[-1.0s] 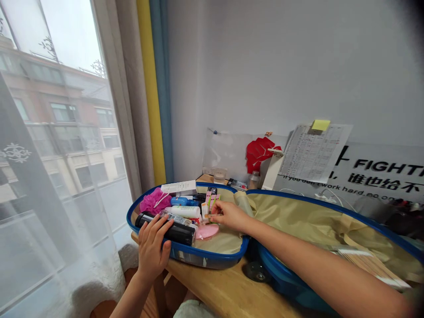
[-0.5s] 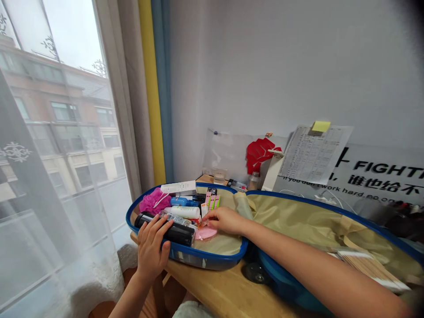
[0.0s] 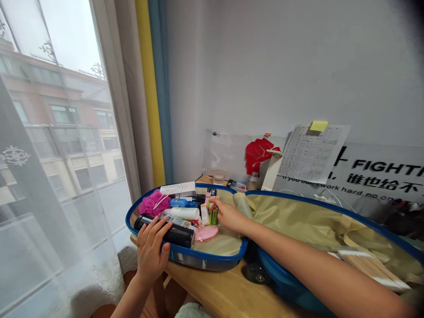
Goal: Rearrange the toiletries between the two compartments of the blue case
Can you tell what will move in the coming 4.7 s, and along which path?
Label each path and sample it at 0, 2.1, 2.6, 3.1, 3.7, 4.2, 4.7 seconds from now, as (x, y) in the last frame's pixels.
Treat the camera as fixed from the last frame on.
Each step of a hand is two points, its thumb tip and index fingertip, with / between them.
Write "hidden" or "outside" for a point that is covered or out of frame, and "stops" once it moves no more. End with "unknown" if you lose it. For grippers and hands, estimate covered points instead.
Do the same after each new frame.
green and pink flat package: (213, 209) (210, 195) stops
pack of cotton swabs: (372, 269) hidden (287, 196) (209, 215) (213, 215) stops
white and blue box: hidden (358, 275) (358, 275) (358, 275) (358, 275) (358, 272) (304, 213)

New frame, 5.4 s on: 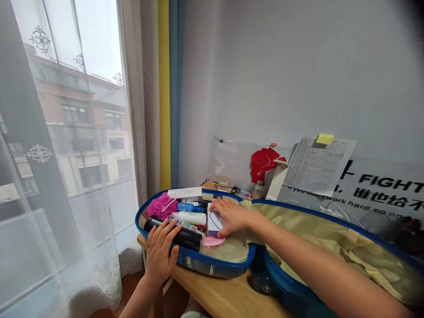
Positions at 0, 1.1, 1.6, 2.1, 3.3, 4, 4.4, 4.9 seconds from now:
blue suitcase: (270, 243) (270, 242) (259, 239) (238, 237) (239, 243) stops
white and blue box: (216, 220) (229, 222) (229, 222) (229, 222) hidden (275, 207) (338, 303) (341, 305)
left hand: (176, 243)/(180, 225) (236, 269)/(237, 259) (209, 254)/(212, 249) (182, 232)/(185, 228) unknown
right hand: (214, 230)/(210, 212) outside/(336, 302) unknown

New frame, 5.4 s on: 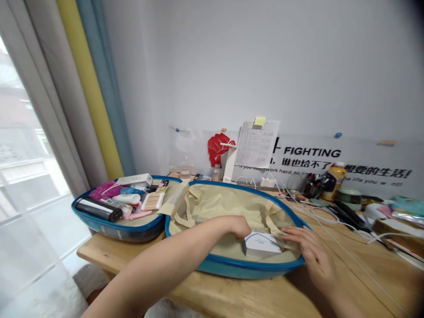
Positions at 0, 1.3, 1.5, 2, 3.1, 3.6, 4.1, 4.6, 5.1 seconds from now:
long white box: (134, 180) (147, 170) (160, 156) (232, 208) (222, 230) (214, 225) stops

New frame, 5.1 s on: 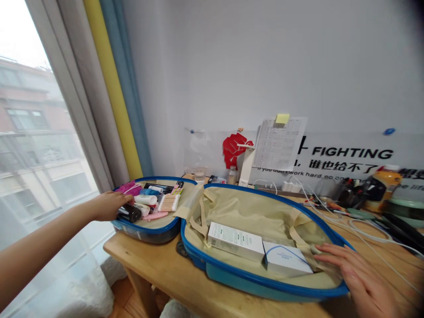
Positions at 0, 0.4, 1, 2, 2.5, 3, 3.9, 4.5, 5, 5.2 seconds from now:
black cylindrical bottle: (126, 211) (125, 210) (223, 219) (241, 258) stops
small blue bottle: (150, 193) (150, 193) (150, 193) (150, 193) (150, 193) (150, 193) (150, 193) (157, 189) (152, 164) (177, 169)
left hand: (113, 214)/(132, 207) (115, 212)/(130, 205) (219, 230)/(233, 204) (243, 273)/(247, 249) (238, 267)/(243, 247) (172, 187)/(177, 184) (151, 192)/(152, 189) (151, 195)/(156, 190) (156, 167)/(154, 160) (179, 168)/(180, 163)

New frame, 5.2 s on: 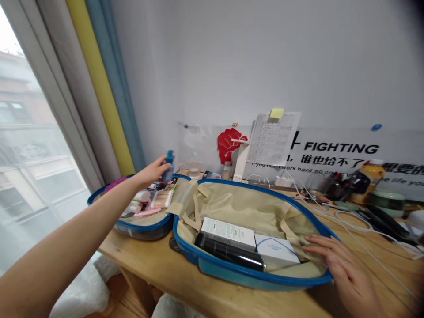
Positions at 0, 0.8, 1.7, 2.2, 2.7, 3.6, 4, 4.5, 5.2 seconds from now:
small blue bottle: (168, 165) (273, 221) (277, 228) (269, 225) stops
white bottle: (141, 196) (141, 196) (141, 196) (141, 196) (141, 196) (186, 176) (222, 208) (223, 214) (223, 216)
left hand: (171, 164)/(172, 158) (271, 224)/(264, 222) (272, 222)/(271, 222) (234, 178)/(238, 178) unknown

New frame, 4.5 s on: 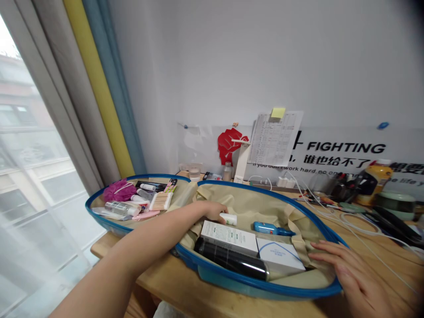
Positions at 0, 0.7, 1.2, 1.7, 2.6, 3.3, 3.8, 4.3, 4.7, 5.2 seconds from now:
clear bottle with silver cap: (123, 208) (123, 208) (123, 208) (136, 196) (163, 170) (225, 209) (224, 210) stops
left hand: (223, 224)/(227, 216) (224, 218)/(227, 216) (157, 185)/(162, 184) unknown

